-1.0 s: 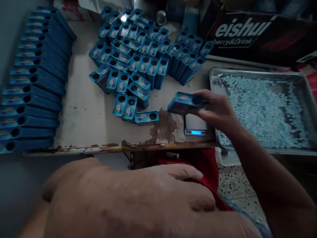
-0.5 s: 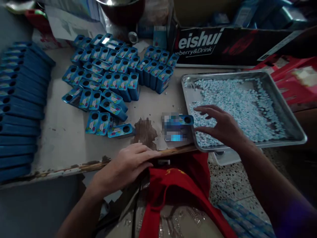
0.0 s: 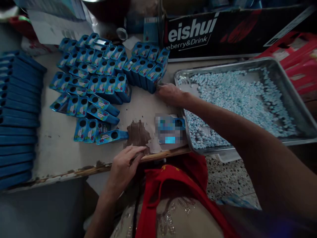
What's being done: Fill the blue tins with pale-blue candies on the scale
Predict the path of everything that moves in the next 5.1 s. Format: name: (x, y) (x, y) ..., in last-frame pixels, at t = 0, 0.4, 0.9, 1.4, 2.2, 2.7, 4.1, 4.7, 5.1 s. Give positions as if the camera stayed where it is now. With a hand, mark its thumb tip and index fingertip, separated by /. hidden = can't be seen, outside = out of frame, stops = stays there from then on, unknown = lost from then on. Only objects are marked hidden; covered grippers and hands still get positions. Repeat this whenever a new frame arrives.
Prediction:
blue candy tin: (172, 125) (172, 125) (172, 125) (195, 101) (203, 102) (170, 117) (174, 121) (177, 117) (197, 110)
left hand: (143, 152)/(149, 149) (144, 147)/(149, 144) (158, 135)/(151, 117) (195, 109)/(197, 94) (206, 109)/(203, 97) (174, 122)/(167, 112) (166, 126)/(159, 114) (175, 120)/(175, 112) (187, 109)/(200, 104)

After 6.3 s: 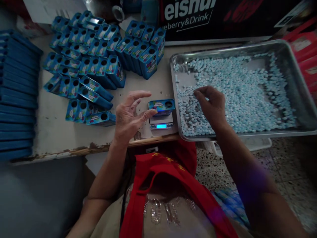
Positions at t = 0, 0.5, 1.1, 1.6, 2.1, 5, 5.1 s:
blue candy tin: (161, 106) (161, 106) (161, 106) (177, 100) (172, 101) (24, 153) (24, 153)
blue candy tin: (83, 111) (83, 111) (83, 111) (83, 111) (83, 111) (81, 117) (79, 116)
blue candy tin: (72, 110) (72, 110) (72, 110) (72, 110) (72, 110) (68, 116) (66, 115)
left hand: (158, 111)/(150, 96) (152, 107)/(146, 97) (159, 114)/(154, 96) (167, 102)/(179, 97) (165, 105)/(172, 95) (111, 122)/(64, 110) (103, 118)/(66, 115)
right hand: (195, 92)/(194, 95) (189, 117)/(185, 105) (191, 112)/(194, 111) (188, 90)/(184, 97) (179, 100)/(181, 99) (195, 94)/(202, 84) (207, 97)/(210, 82)

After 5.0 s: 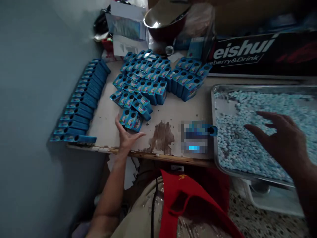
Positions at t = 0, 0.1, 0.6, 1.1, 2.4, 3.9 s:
blue candy tin: (201, 131) (201, 131) (201, 131) (201, 131) (244, 117) (238, 117)
blue candy tin: (133, 121) (131, 119) (173, 105) (180, 104) stops
blue candy tin: (125, 118) (123, 117) (167, 98) (176, 96) stops
left hand: (146, 128)/(118, 111) (141, 123)/(118, 116) (174, 110)/(158, 98) unknown
right hand: (242, 122)/(248, 113) (256, 127)/(257, 112) (256, 134)/(266, 114) (245, 135)/(246, 135) outside/(305, 99) outside/(311, 111)

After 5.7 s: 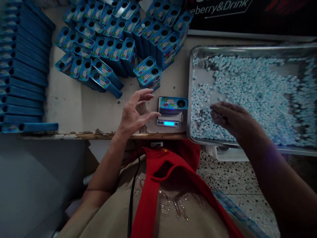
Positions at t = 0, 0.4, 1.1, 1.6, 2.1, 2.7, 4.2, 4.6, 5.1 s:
blue candy tin: (173, 104) (194, 96) (217, 94) (186, 94) (172, 101) stops
left hand: (164, 116)/(153, 92) (194, 105)/(193, 91) (215, 103)/(218, 88) (186, 102)/(180, 87) (173, 114)/(166, 90) (153, 108)/(145, 87) (148, 109)/(144, 97) (148, 105)/(145, 96) (147, 104)/(144, 96)
right hand: (209, 106)/(214, 111) (249, 58)/(234, 73) (274, 47)/(253, 62) (239, 86)/(248, 86) (208, 98)/(218, 103) (206, 91)/(215, 98) (201, 92)/(196, 97) (207, 125)/(208, 106) (213, 111)/(214, 108)

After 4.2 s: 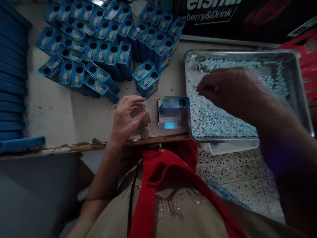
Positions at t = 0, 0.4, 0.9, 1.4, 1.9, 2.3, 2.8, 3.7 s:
left hand: (150, 113)/(145, 101) (150, 109)/(146, 100) (150, 108)/(146, 100) (156, 109)/(155, 100) (149, 110)/(145, 102) (146, 110)/(142, 101) (154, 108)/(151, 100) (181, 116)/(179, 92)
right hand: (201, 93)/(195, 98) (204, 123)/(204, 105) (210, 110)/(210, 107) (201, 105)/(204, 101) (184, 101)/(180, 103) (207, 97)/(207, 99) (192, 116)/(186, 104) (202, 112)/(202, 111)

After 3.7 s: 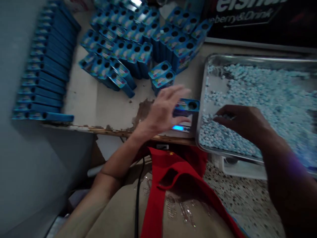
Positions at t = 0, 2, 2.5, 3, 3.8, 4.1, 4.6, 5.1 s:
blue candy tin: (186, 106) hidden hidden (98, 105) stops
blue candy tin: (164, 79) (185, 106) (176, 103) (176, 103) (183, 105) (215, 95) (225, 101) (220, 94)
right hand: (215, 120)/(216, 119) (186, 110)/(185, 111) (244, 138)/(270, 127) (231, 118)/(239, 114) (253, 87)/(250, 99) outside/(275, 67) outside/(294, 69) (280, 89)/(270, 94)

